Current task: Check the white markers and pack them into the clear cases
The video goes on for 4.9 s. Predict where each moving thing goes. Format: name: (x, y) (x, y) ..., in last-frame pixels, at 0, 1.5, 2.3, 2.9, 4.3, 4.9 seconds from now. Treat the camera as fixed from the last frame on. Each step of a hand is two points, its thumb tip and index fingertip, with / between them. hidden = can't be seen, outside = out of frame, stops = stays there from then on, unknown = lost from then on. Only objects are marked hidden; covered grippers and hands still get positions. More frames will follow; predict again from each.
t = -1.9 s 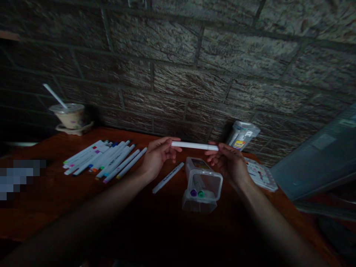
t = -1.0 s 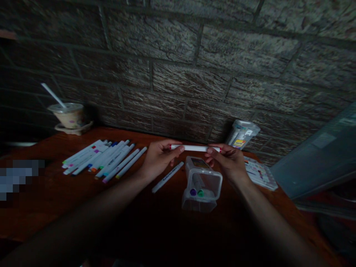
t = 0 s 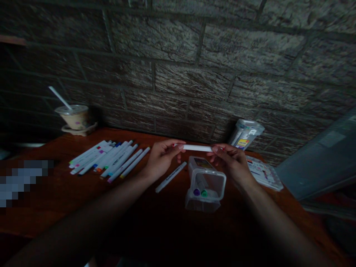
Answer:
left hand: (184, 147)/(187, 145) (175, 138)/(182, 137) (185, 143)/(186, 143) (189, 152)/(186, 150) (178, 138)/(182, 141) (184, 143)/(185, 143)

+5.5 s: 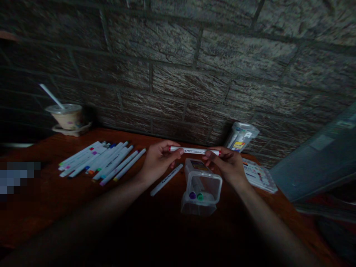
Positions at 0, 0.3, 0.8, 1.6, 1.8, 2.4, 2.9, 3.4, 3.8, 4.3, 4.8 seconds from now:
white marker with red ends: (194, 151) (194, 151) (195, 151) (193, 146) (193, 145) (193, 145) (194, 145) (194, 146) (200, 148) (219, 138) (227, 141)
left hand: (184, 151)/(182, 149) (185, 152)/(182, 151) (183, 149)/(182, 149) (175, 141)/(178, 140) (173, 140)/(177, 140) (171, 139)/(177, 140) (172, 141)/(177, 139) (183, 149)/(183, 142) (198, 155)/(195, 147) (229, 136)/(229, 129) (224, 138)/(235, 129)
right hand: (205, 152)/(205, 152) (205, 152)/(205, 152) (207, 151)/(206, 151) (214, 148)/(208, 147) (215, 147)/(208, 144) (217, 145)/(209, 143) (217, 146)/(210, 145) (216, 145)/(212, 143) (214, 148)/(210, 143) (216, 150)/(214, 146) (209, 140)/(207, 136)

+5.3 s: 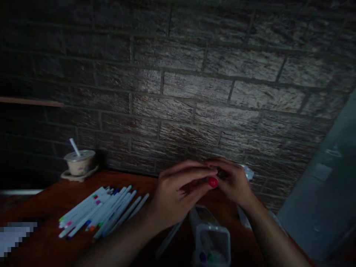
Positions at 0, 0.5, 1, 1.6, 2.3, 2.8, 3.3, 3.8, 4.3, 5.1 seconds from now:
white marker with red ends: (213, 180) (219, 186) (222, 190) (222, 192) (220, 188) stops
left hand: (215, 184)/(220, 175) (220, 194)/(226, 185) (221, 195)/(225, 185) (222, 195)/(228, 187) (221, 193)/(226, 184) (217, 190)/(225, 182) stops

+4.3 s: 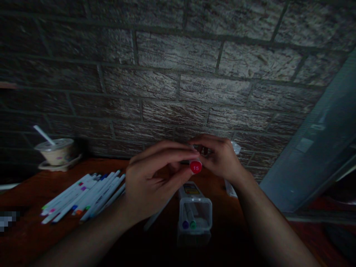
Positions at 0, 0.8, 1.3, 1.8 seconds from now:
white marker with red ends: (196, 165) (197, 164) (195, 163) (190, 152)
left hand: (192, 167)/(198, 156) (192, 166)/(197, 155) (190, 165)/(198, 156) (186, 157)/(190, 151)

